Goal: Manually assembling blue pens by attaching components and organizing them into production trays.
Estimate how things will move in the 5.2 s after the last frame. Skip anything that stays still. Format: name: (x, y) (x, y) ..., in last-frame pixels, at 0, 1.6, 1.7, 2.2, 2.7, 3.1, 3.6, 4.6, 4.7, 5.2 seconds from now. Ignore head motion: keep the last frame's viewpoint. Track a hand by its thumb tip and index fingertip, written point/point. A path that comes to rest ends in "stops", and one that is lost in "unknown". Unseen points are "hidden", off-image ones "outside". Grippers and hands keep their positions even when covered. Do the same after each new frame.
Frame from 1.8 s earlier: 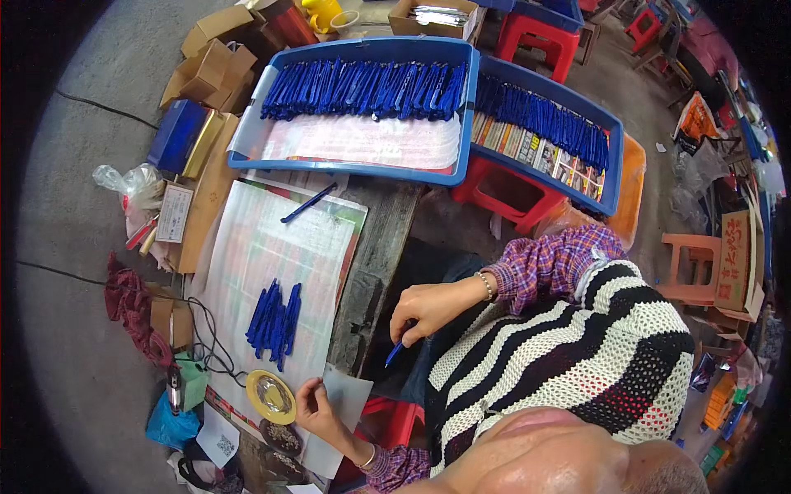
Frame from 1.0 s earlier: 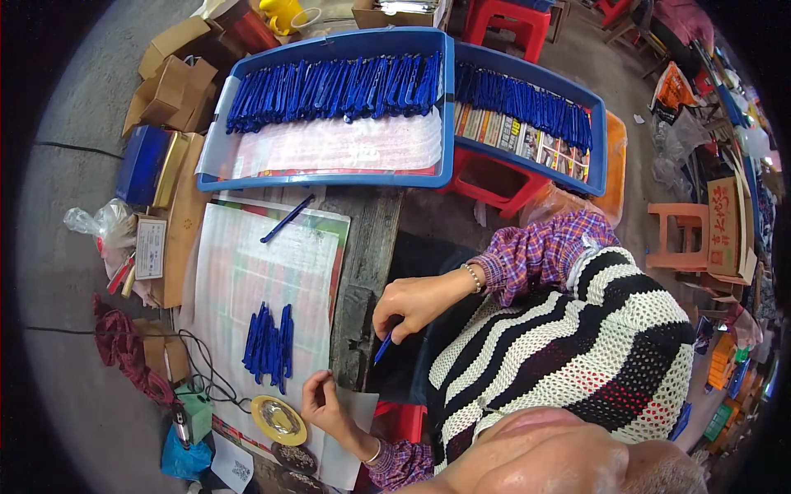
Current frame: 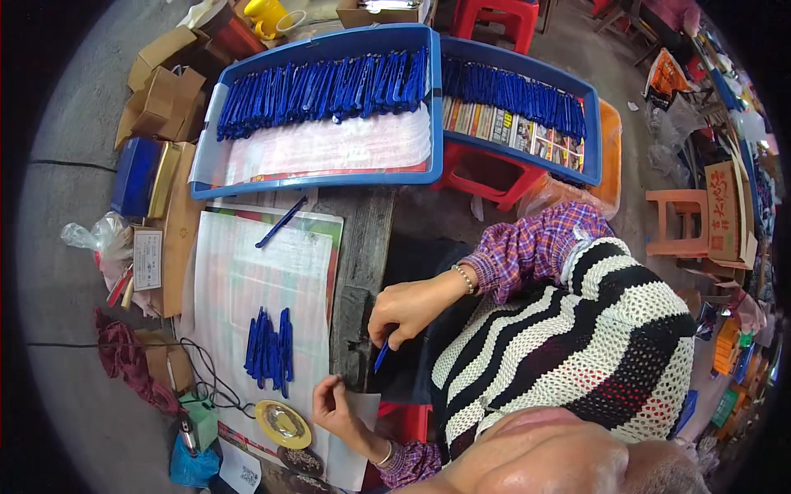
blue pen: (383, 352) (395, 363) (395, 363) (394, 364) (386, 345) (385, 347) (383, 347) (369, 343) stops
left hand: (338, 383)/(336, 379) (343, 383)/(342, 380) (343, 383)/(341, 380) (345, 384)/(343, 380) (354, 367)/(353, 358) (369, 361)/(368, 353) (373, 361)/(370, 354) (369, 353)/(360, 346) stops
right hand: (396, 351)/(382, 344) (406, 361)/(394, 356) unknown

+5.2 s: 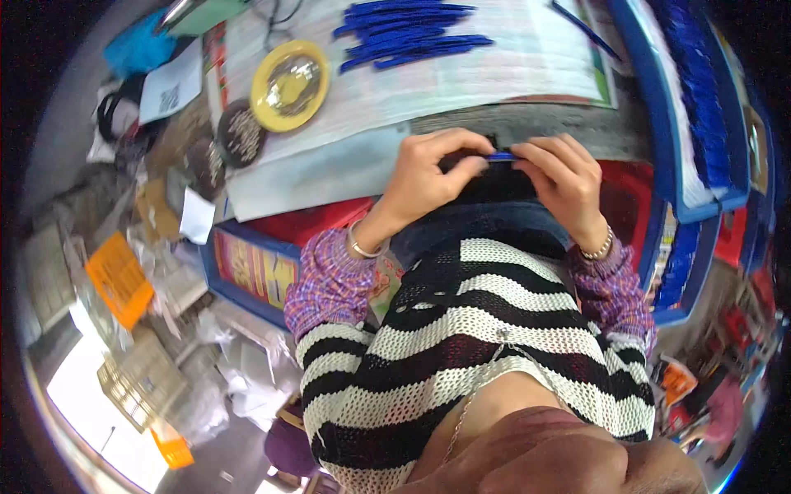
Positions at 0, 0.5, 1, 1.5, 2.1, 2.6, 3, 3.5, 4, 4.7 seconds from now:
blue pen: (499, 157) (471, 168) (314, 194) (289, 210) (340, 160) (424, 150) (429, 153) (433, 154) (428, 148) (435, 143)
left hand: (478, 161)/(485, 146) (463, 179)/(464, 165) (310, 194)/(311, 188) (283, 210)/(284, 200) (335, 158)/(331, 144) (419, 159)/(418, 142) (423, 162)/(424, 147) (424, 160)/(428, 146) (425, 158)/(422, 143) (427, 151)/(428, 140)
right hand: (526, 163)/(524, 148) (488, 178)/(483, 165) (347, 160)/(324, 159) (283, 139)/(267, 143) (358, 151)/(355, 142) (434, 157)/(435, 143) (436, 155)/(436, 139) (440, 153)/(435, 137) (439, 145)/(433, 133) (446, 144)/(440, 134)

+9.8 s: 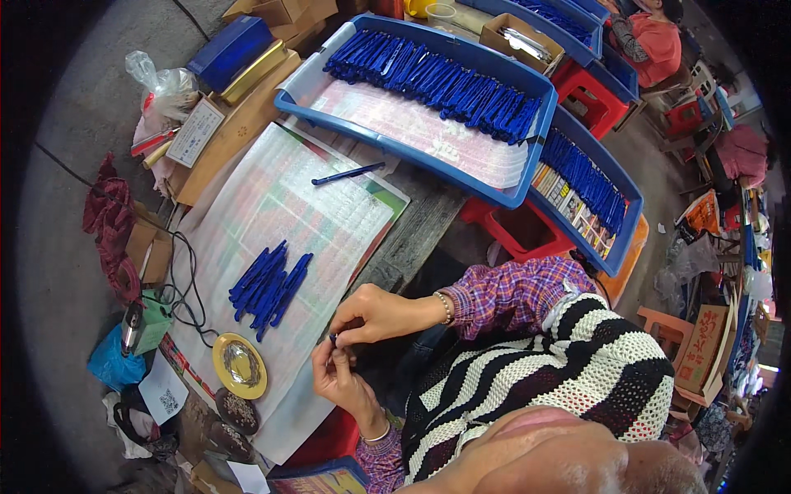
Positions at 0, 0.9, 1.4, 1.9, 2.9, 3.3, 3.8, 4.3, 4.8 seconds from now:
blue pen: (334, 340) (339, 344) (339, 342) (334, 338) (299, 416) (335, 342) (345, 332) (346, 322) (357, 308)
left hand: (336, 347)/(331, 340) (340, 347)/(334, 339) (341, 347)/(332, 338) (333, 348)/(326, 339) (314, 367)/(312, 364) (331, 347)/(330, 340) (344, 340)/(340, 333) (343, 330)/(341, 325) (354, 316)/(351, 311)
right hand: (342, 341)/(338, 329) (336, 318)/(331, 313) (349, 323)/(344, 326) (370, 310)/(355, 322) (357, 331)/(343, 335) (358, 329)/(349, 328) (356, 328)/(351, 321) (355, 327)/(366, 320) (366, 311)/(373, 308)

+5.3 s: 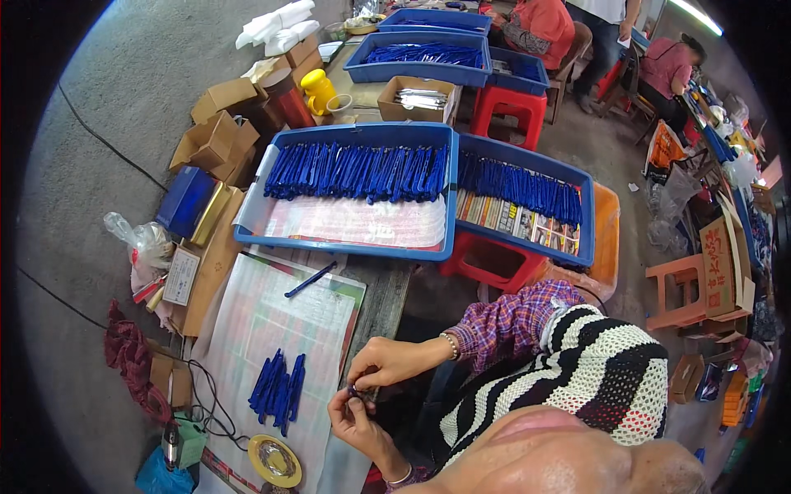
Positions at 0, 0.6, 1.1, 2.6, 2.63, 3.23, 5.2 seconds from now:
blue pen: (352, 391) (363, 378) (478, 185) hidden hidden hidden hidden
left hand: (352, 396)/(347, 392) (370, 396)/(356, 388) (364, 396)/(355, 387) (364, 395)/(357, 388) (364, 394)/(357, 388) (334, 405)/(328, 397) (287, 465)/(277, 461)
right hand: (360, 387)/(353, 383) (371, 377)/(371, 377) (483, 188)/(477, 189) (477, 196)/(479, 169) (477, 195)/(479, 169) (488, 157)/(479, 146) (367, 396)/(361, 397)

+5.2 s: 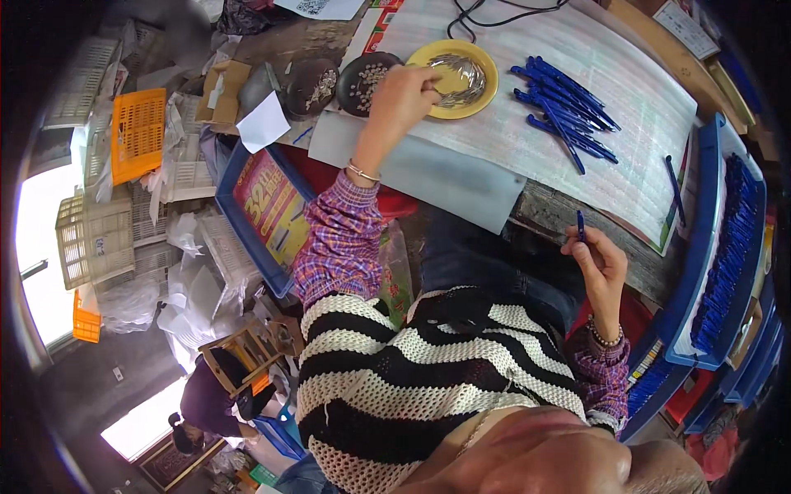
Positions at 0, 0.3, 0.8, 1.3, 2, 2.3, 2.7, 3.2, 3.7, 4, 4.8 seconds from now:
blue pen: (581, 228) (577, 229) (579, 230) (577, 224) (564, 211) (563, 211) (567, 210) (589, 206) (578, 218) (582, 218) (573, 219)
left hand: (435, 92)/(438, 77) (462, 93)/(466, 76) (467, 86)/(467, 81) (463, 96)/(457, 83) (473, 87)/(471, 78) (476, 88)/(475, 74) (479, 87)/(484, 71) (551, 198)/(565, 192) (557, 209)/(567, 206) (554, 212)/(567, 209) (543, 203)/(559, 198)
right hand: (575, 244)/(570, 232) (573, 246)/(567, 231) (575, 247)/(571, 231) (573, 240)/(569, 226) (562, 225)/(557, 219) (560, 226)/(555, 218) (561, 226)/(555, 214) (585, 212)/(577, 204) (583, 218)/(573, 210) (584, 220)/(576, 211) (569, 234)/(561, 227)

